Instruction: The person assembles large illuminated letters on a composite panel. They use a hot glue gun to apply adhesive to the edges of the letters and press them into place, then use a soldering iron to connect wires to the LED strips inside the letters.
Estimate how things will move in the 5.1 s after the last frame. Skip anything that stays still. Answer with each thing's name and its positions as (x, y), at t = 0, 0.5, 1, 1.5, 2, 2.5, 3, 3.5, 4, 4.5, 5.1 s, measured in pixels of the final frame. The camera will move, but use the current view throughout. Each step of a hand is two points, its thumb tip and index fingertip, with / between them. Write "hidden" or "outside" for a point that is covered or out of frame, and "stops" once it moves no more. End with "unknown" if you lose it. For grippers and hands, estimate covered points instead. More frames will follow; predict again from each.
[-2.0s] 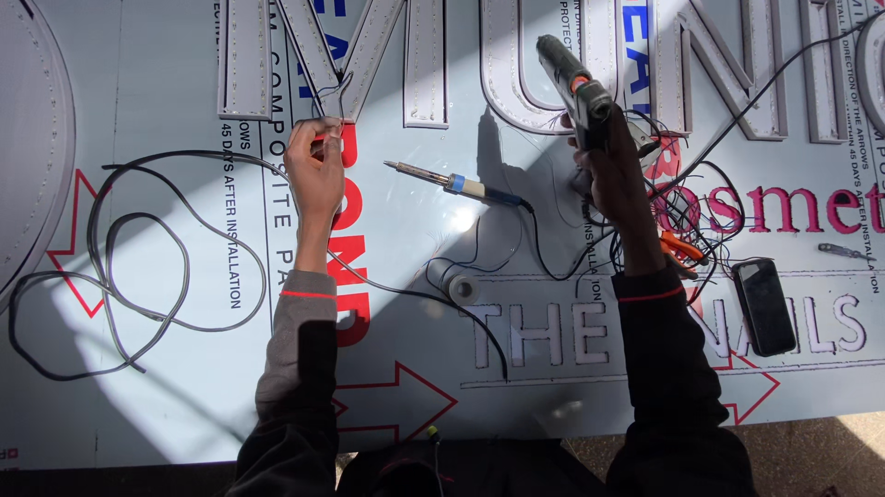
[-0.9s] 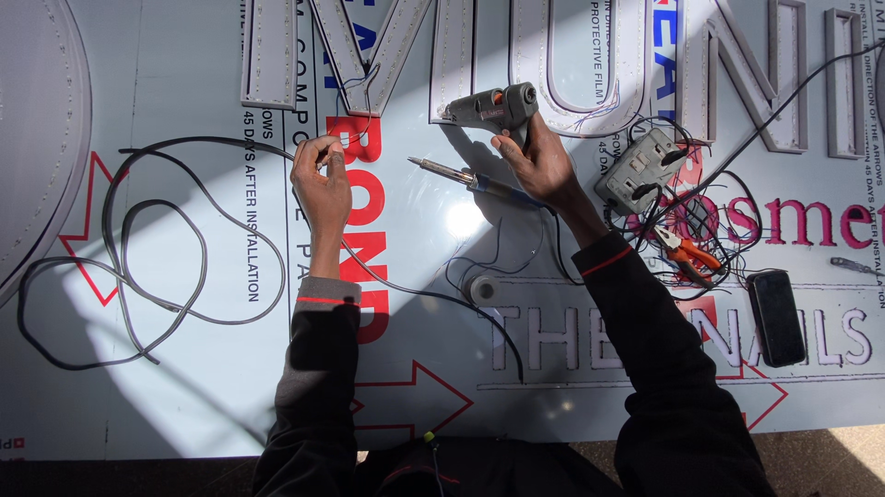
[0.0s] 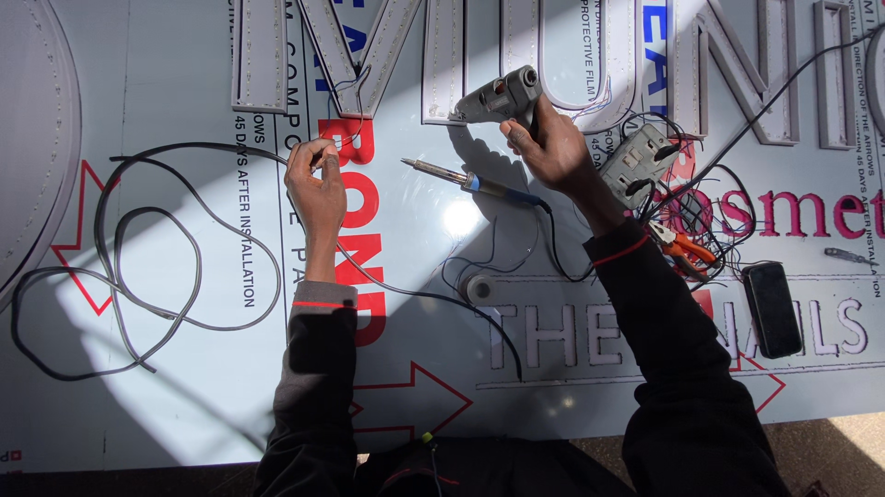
dark grey hot glue gun: (503, 97) (501, 95) (506, 98) (506, 72) (496, 45) (505, 28) outside outside outside outside outside
left hand: (331, 146)/(333, 141) (331, 147)/(334, 142) (332, 148)/(336, 142) (334, 150)/(337, 144) (336, 155)/(340, 149) (369, 120)/(373, 120) (359, 121)/(367, 122) (359, 119)/(362, 113) (352, 123)/(358, 118) stops
right hand: (501, 124)/(512, 129) (500, 125)/(511, 126) (501, 127)/(511, 129) (502, 98)/(512, 103) (489, 69)/(498, 52) (501, 54)/(505, 38) (482, 1)/outside outside outside outside outside

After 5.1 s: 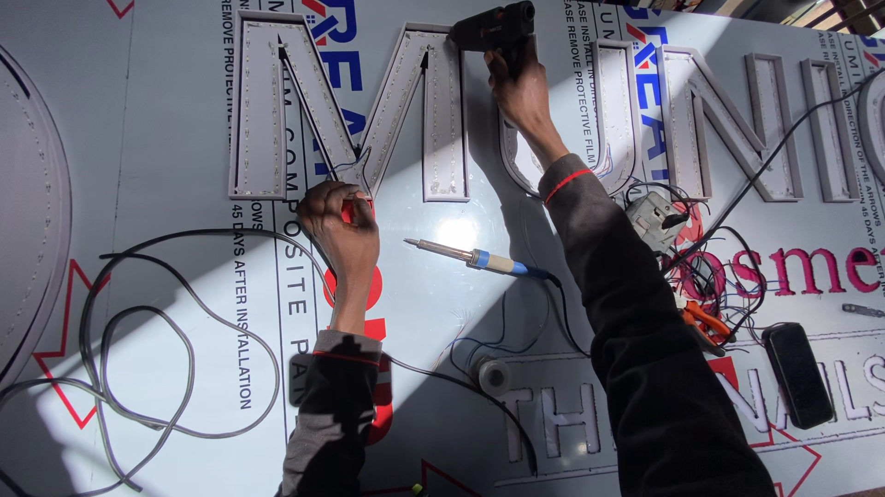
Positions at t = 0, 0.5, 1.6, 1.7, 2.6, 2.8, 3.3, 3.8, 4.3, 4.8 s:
dark grey hot glue gun: (498, 29) (495, 30) (451, 31) (457, 26) (442, 68) (449, 68) (429, 76) (419, 72) (409, 110) (409, 116)
right hand: (484, 46)/(496, 38) (481, 49)/(503, 42) (440, 51)/(452, 41) (445, 46)/(456, 32) (446, 99)/(451, 91) (459, 101)/(462, 99) (439, 112)/(455, 98) (430, 111)/(442, 86) (419, 140)/(444, 137) (419, 151)/(446, 144)

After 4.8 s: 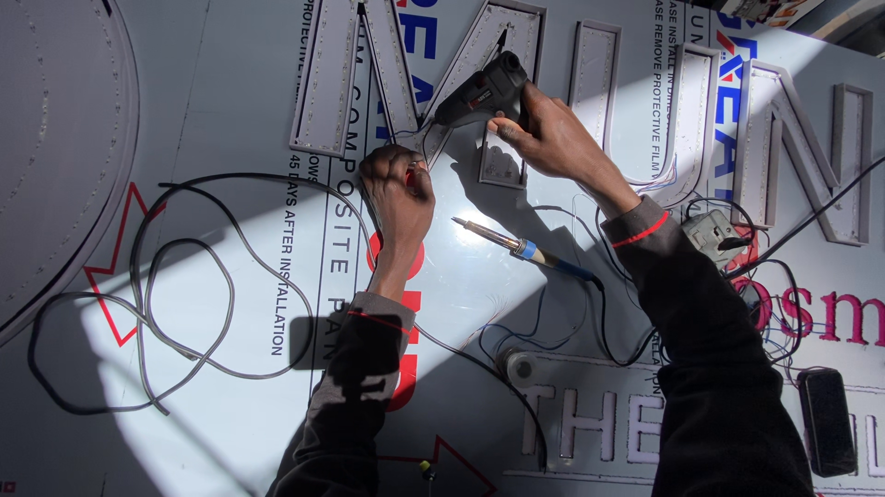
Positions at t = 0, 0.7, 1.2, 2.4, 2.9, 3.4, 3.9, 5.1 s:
dark grey hot glue gun: (485, 91) (492, 103) (503, 94) outside outside outside outside outside
left hand: (419, 180)/(420, 169) (418, 174)/(422, 166) (417, 171)/(421, 169) outside outside outside outside outside
right hand: (489, 129)/(516, 126) (496, 139)/(511, 125) (509, 137)/(529, 118) outside outside outside outside outside

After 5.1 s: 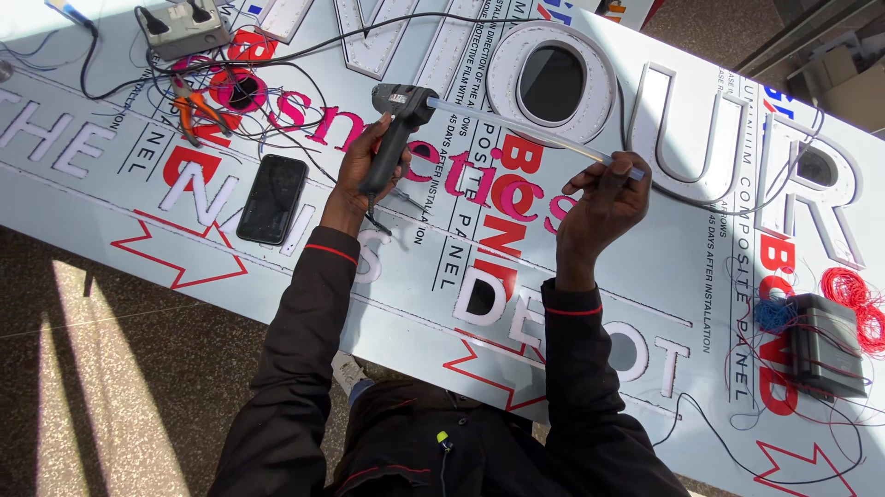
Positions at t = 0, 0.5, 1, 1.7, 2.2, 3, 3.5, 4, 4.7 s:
dark grey hot glue gun: (402, 108) (228, 56) (152, 16) outside outside outside outside outside outside
long translucent glue stick: (536, 135) (375, 98) (310, 30) outside outside outside outside outside hidden
left hand: (390, 118)/(411, 131) (234, 90)/(251, 108) (170, 54)/(195, 58) outside outside outside outside outside outside
right hand: (632, 170)/(617, 164) (439, 122)/(438, 124) (354, 21)/(363, 38) outside outside outside outside outside outside

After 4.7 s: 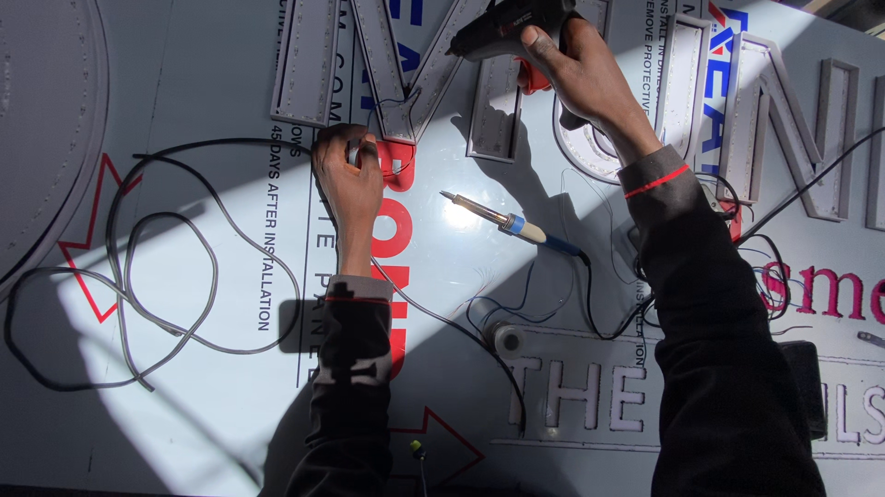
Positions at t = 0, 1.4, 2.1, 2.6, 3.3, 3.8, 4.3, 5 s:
dark grey hot glue gun: (509, 25) (431, 81) (428, 81) (444, 31) (419, 32) outside outside outside
long translucent glue stick: hidden (493, 20) (502, 18) hidden hidden hidden hidden outside
left hand: (367, 146)/(369, 134) (360, 145)/(363, 135) (361, 147)/(364, 138) (364, 146)/(364, 134) (373, 148)/(371, 134) (383, 156)/(384, 134) (382, 161)/(379, 131) (378, 61)/(362, 32)
right hand: (526, 38)/(553, 60) (438, 105)/(472, 120) (437, 114)/(484, 128) (454, 61)/(461, 70) (424, 58)/(435, 67) outside outside outside

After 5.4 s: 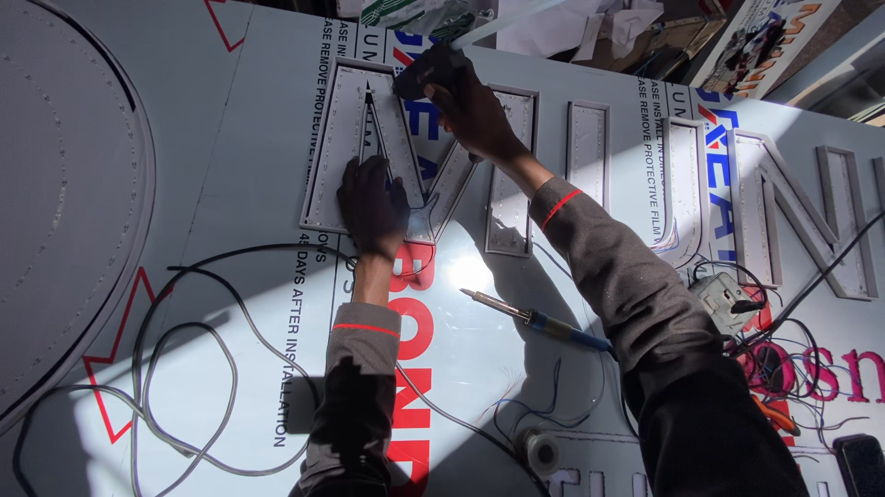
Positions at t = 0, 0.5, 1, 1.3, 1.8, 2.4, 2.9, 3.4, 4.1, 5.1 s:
dark grey hot glue gun: (427, 72) (416, 59) (407, 62) (424, 79) (415, 60) (409, 59) (395, 55) (394, 55) (378, 59) (398, 75)
long translucent glue stick: (503, 19) (447, 29) (439, 22) (448, 53) (450, 23) (441, 17) (446, 13) outside (464, 2) (493, 8)
left hand: (398, 184)/(388, 161) (397, 183)/(390, 162) (383, 146)/(372, 120) (429, 65)/(433, 49) (372, 206)/(360, 190) (381, 203)/(372, 190) stops
right hand: (418, 88)/(430, 66) (398, 67)/(419, 43) (396, 81)/(408, 57) (418, 103)/(425, 99) (404, 73)/(425, 56) (396, 77)/(421, 53) (383, 64)/(407, 48) (385, 64)/(403, 46) (368, 73)/(385, 48) (393, 90)/(409, 66)

